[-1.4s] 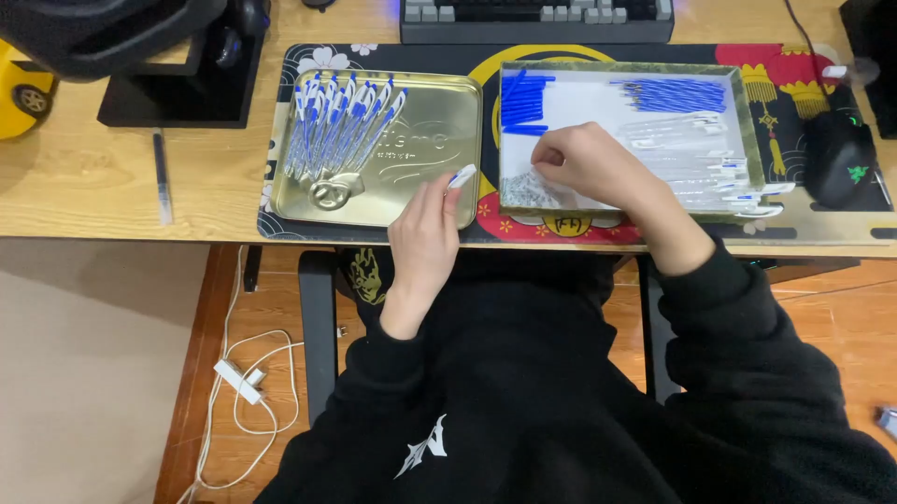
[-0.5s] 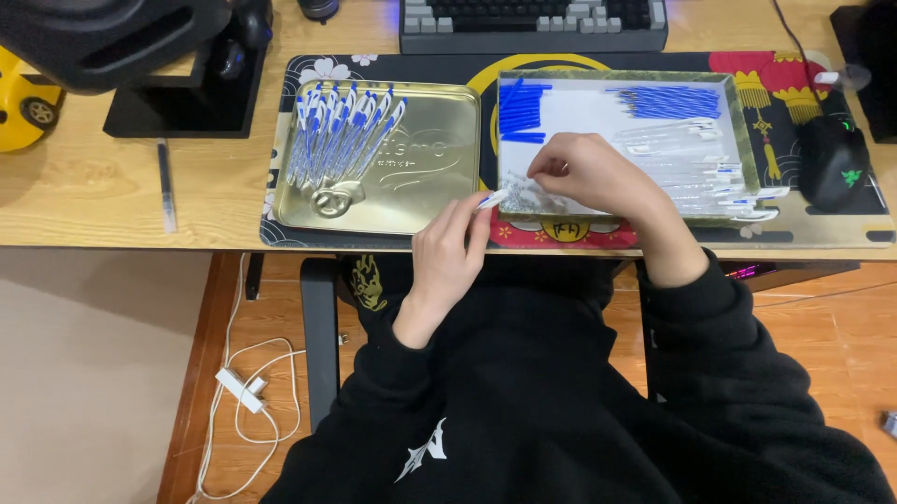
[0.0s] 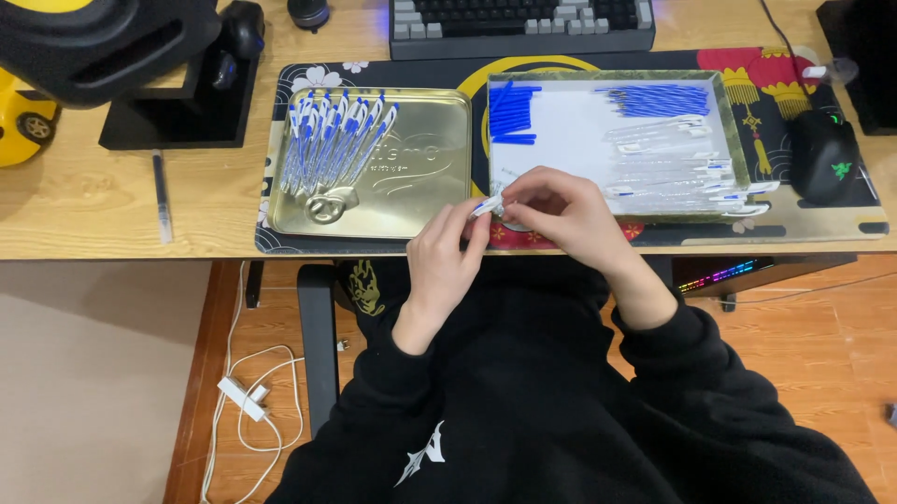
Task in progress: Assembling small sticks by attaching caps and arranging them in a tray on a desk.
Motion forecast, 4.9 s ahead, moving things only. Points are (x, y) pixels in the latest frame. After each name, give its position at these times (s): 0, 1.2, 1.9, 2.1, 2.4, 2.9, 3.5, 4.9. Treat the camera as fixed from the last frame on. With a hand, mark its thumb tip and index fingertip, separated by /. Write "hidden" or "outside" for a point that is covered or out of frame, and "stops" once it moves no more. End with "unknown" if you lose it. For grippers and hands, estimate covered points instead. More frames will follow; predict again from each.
clear pen barrel with white clip: (485, 206) (483, 209) (481, 220) (483, 223) (492, 236) (489, 235) (474, 226) (486, 236)
thin blue ink refill: hidden hidden (631, 88) (593, 159) (583, 214) (570, 218) hidden hidden
left hand: (488, 216)/(486, 202) (483, 219)/(482, 204) (495, 225)/(485, 215) (502, 229)/(483, 229) (514, 243)/(492, 242) (510, 241)/(488, 244) (498, 228)/(472, 245) (509, 238)/(478, 250)
right hand: (506, 212)/(501, 196) (662, 102)/(666, 103) (642, 130)/(622, 124) (597, 182)/(577, 168) (591, 212)/(570, 213) (583, 216)/(566, 215) (529, 197)/(516, 185) (526, 231)/(516, 229)

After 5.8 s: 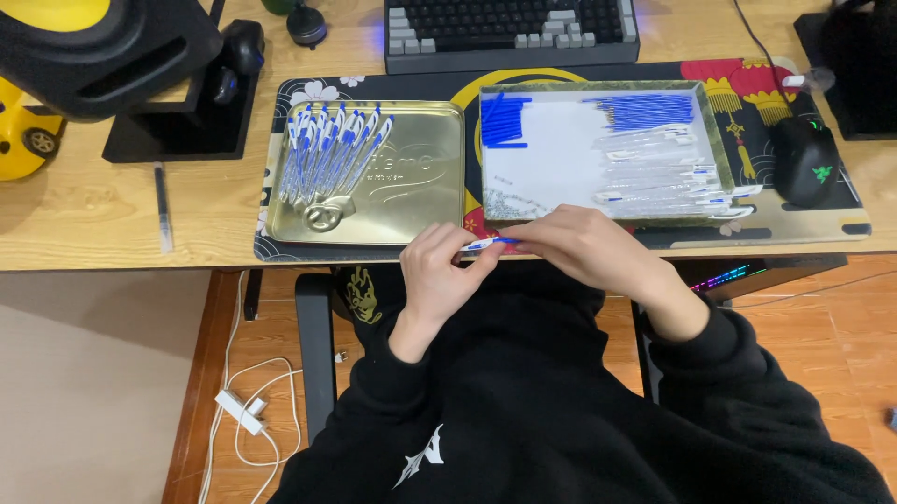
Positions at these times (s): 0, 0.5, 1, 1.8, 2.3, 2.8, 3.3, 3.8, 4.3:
clear pen barrel with white clip: (478, 245) (477, 240) (480, 240) (504, 247) (471, 226) (472, 233) stops
blue pen plunger cap: (507, 241) (507, 235) (504, 236) (535, 240) (479, 197) (478, 205) (468, 217) (465, 223) (475, 229)
black computer mouse: (805, 160) (805, 160) (805, 160) (805, 160) (786, 144) (779, 131) (791, 149) stops
left hand: (503, 244)/(472, 255) (501, 243)/(474, 245) (502, 243)/(474, 240) (519, 253)/(503, 241) (481, 239)/(469, 200) (480, 242)/(469, 201) (474, 240)/(468, 198) (475, 237)/(469, 212) (483, 247)/(461, 197)
right hand: (520, 245)/(502, 235) (525, 238)/(516, 229) (528, 236)/(517, 229) (536, 275)/(502, 212) (773, 152)/(806, 114) (765, 131)/(788, 102) (778, 151)/(805, 120) (789, 132)/(836, 102) (789, 140)/(824, 126)

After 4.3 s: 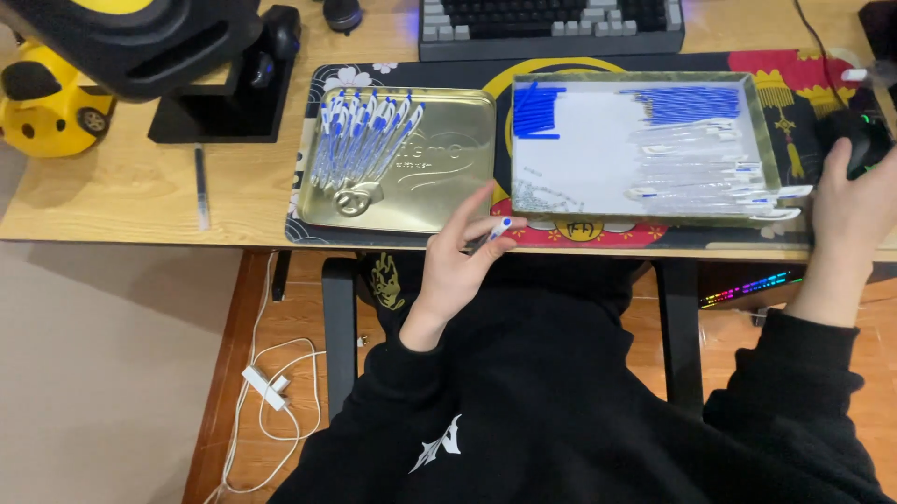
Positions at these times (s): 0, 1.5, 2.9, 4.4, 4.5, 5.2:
clear pen barrel with white clip: (496, 231) (462, 148) hidden hidden hidden hidden
left hand: (513, 241)/(492, 189) (468, 153)/(470, 118) (460, 158)/(418, 128) (449, 152)/(408, 120) (454, 156)/(414, 123) (381, 143)/(339, 126)
right hand: (847, 141)/(890, 127) (824, 162)/(869, 126) (824, 162)/(870, 128) (715, 190)/(711, 185) stops

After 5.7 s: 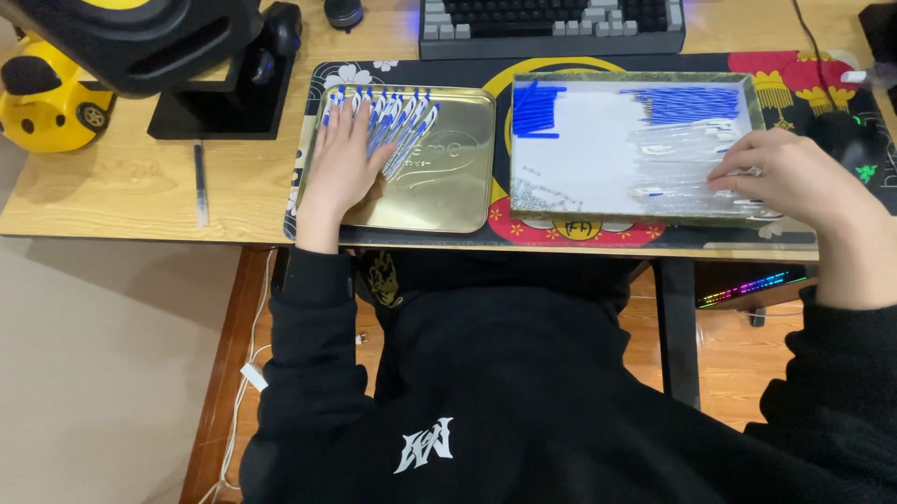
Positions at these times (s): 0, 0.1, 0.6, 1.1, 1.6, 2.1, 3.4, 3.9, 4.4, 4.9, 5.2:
clear pen barrel with white clip: hidden hidden hidden hidden hidden hidden (700, 145) (591, 162) (471, 181) (494, 188) (500, 192)
left hand: (393, 142)/(368, 99) (403, 147)/(382, 103) (428, 147)/(403, 104) (459, 158)/(441, 109) (453, 148)/(420, 107) (401, 125)/(363, 96) (438, 151)/(413, 108) (585, 230)/(587, 180) (465, 204)/(471, 179) (486, 207)/(488, 186) (492, 210)/(497, 190)
right hand: (719, 183)/(712, 184) (720, 183)/(714, 183) (717, 185)/(712, 185) (717, 189)/(711, 185) (717, 189)/(714, 184) (728, 182)/(723, 181) (715, 156)/(714, 150) (584, 220)/(574, 209) (551, 183)/(548, 177) (551, 182)/(545, 179) (558, 184)/(546, 174)

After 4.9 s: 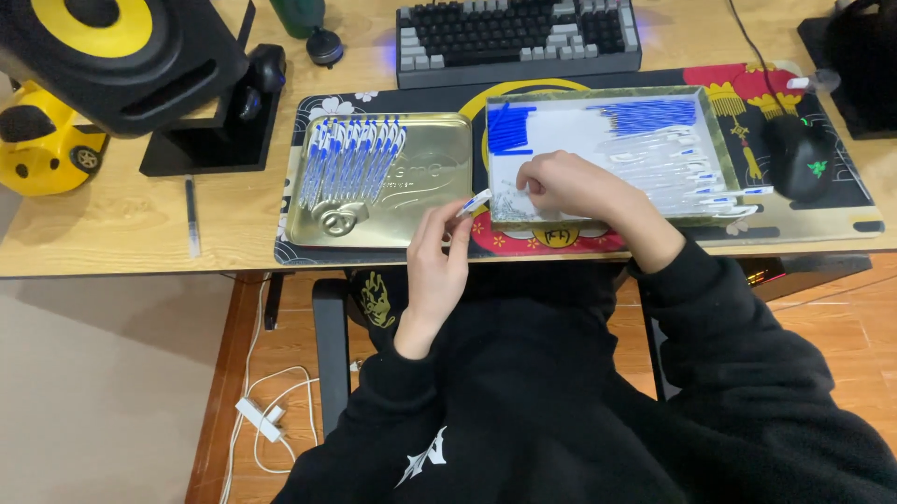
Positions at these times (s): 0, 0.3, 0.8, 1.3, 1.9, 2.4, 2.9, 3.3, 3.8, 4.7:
clear pen barrel with white clip: (475, 203) (481, 206) (490, 210) (486, 229) (509, 236) (520, 199) (522, 199) (530, 217) (529, 217) (504, 196)
small metal spring: hidden hidden hidden (510, 226) (535, 221) (552, 206) (570, 191) (555, 213) hidden hidden
left hand: (469, 221)/(470, 202) (475, 223)/(478, 204) (482, 227)/(485, 207) (502, 235)/(499, 211) (507, 237)/(511, 227) (511, 203)/(512, 202) (534, 209)/(538, 185) (531, 228)/(530, 211) (531, 226)/(530, 217) (502, 209)/(502, 196)
right hand: (530, 196)/(525, 193) (536, 197)/(525, 188) (531, 198)/(526, 191) (522, 225)/(518, 214) (548, 219)/(547, 213) (579, 179)/(576, 158) (575, 181)/(578, 175) (559, 208)/(563, 204) (554, 209)/(560, 206) (629, 114)/(626, 115)

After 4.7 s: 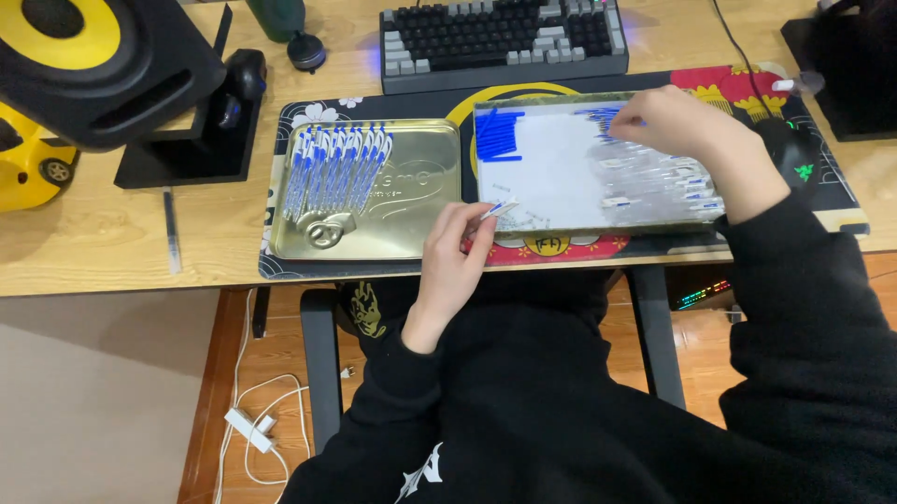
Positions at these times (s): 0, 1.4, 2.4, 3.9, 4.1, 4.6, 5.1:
black computer mouse: (788, 157) (788, 157) (788, 157) (793, 149) (819, 137) stops
clear pen barrel with white clip: (493, 211) (514, 249) (505, 246) (449, 236) (451, 233) (455, 238) (435, 210)
thin blue ink refill: hidden (618, 221) (564, 226) hidden hidden hidden hidden
clear pen barrel with white clip: (724, 204) (724, 204) (724, 204) (756, 212) (740, 207) (699, 194) (655, 180)
left hand: (491, 224)/(491, 211) (532, 252)/(525, 241) (525, 247)/(513, 242) (461, 240)/(456, 235) (460, 237)/(455, 233) (464, 240)/(461, 237) (441, 213)/(443, 203)
right hand: (617, 123)/(614, 123) (579, 222)/(577, 215) (529, 242)/(522, 232) (786, 142)/(826, 111) (776, 153)/(772, 143) (757, 199)/(754, 181) (664, 188)/(651, 184)

